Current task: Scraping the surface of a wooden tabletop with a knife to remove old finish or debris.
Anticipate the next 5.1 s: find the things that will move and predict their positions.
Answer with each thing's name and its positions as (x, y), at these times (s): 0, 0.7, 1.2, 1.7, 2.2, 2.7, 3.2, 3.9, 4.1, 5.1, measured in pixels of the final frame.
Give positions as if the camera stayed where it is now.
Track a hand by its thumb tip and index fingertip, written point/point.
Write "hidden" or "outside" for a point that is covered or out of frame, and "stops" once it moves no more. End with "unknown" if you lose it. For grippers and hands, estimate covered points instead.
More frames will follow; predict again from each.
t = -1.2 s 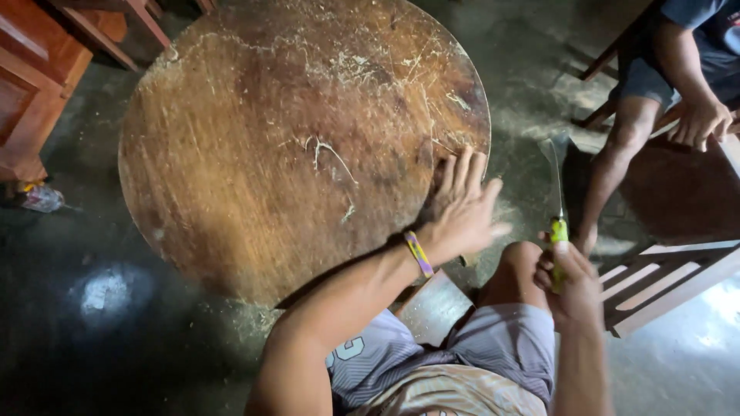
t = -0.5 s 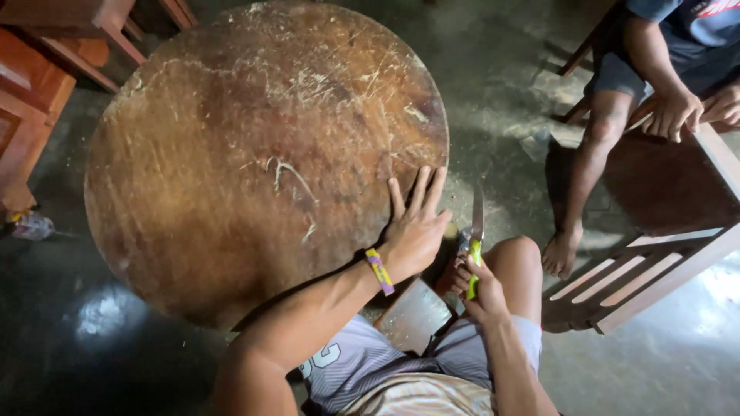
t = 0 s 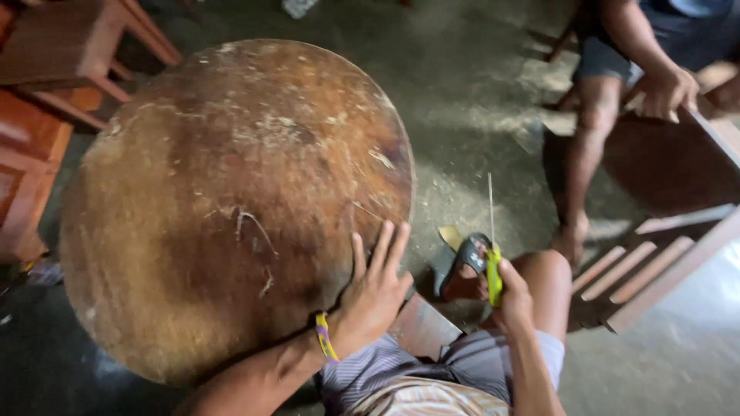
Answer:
knife with lime-green handle: (493, 248) (442, 252) (452, 197) (415, 108) (415, 105) (422, 117) (421, 115) (444, 145) (442, 178) (423, 150)
left hand: (402, 280)/(402, 279) (433, 257)/(422, 248) (469, 201)/(443, 206) (429, 109)/(408, 120) (433, 107)/(416, 109) (438, 117)/(416, 126) (430, 125)/(422, 120) (166, 133)/(244, 88) (252, 159)/(296, 140) (348, 160)/(350, 159)
right hand: (497, 257)/(483, 256) (474, 250)/(478, 228) (525, 161)/(504, 196) (463, 64)/(462, 96) (447, 63)/(457, 87) (457, 75)/(465, 100) (461, 78)/(469, 105) (499, 104)/(489, 131) (488, 153)/(474, 164) (467, 164)/(446, 136)

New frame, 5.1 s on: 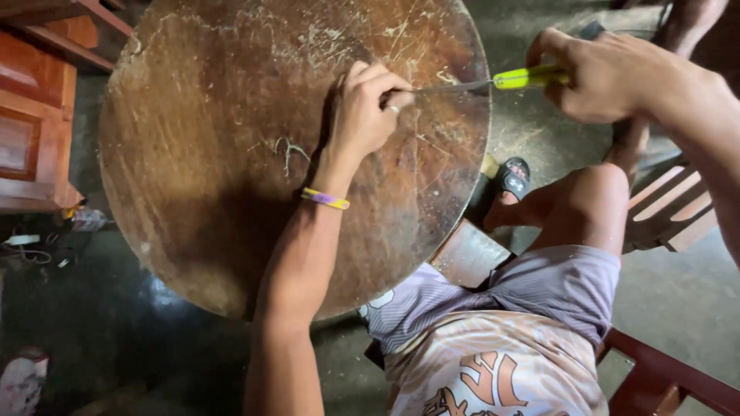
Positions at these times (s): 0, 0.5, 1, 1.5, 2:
knife with lime-green handle: (499, 81) (473, 53) (471, 53) (478, 63) (473, 72)
left hand: (405, 93)/(407, 92) (396, 61)/(396, 72) (404, 57)/(396, 62) (412, 63)/(399, 65) (413, 69)/(400, 67)
right hand: (557, 97)/(529, 62) (455, 55)/(469, 35) (436, 57)/(463, 50) (443, 73)/(462, 63) (442, 80)/(455, 69)

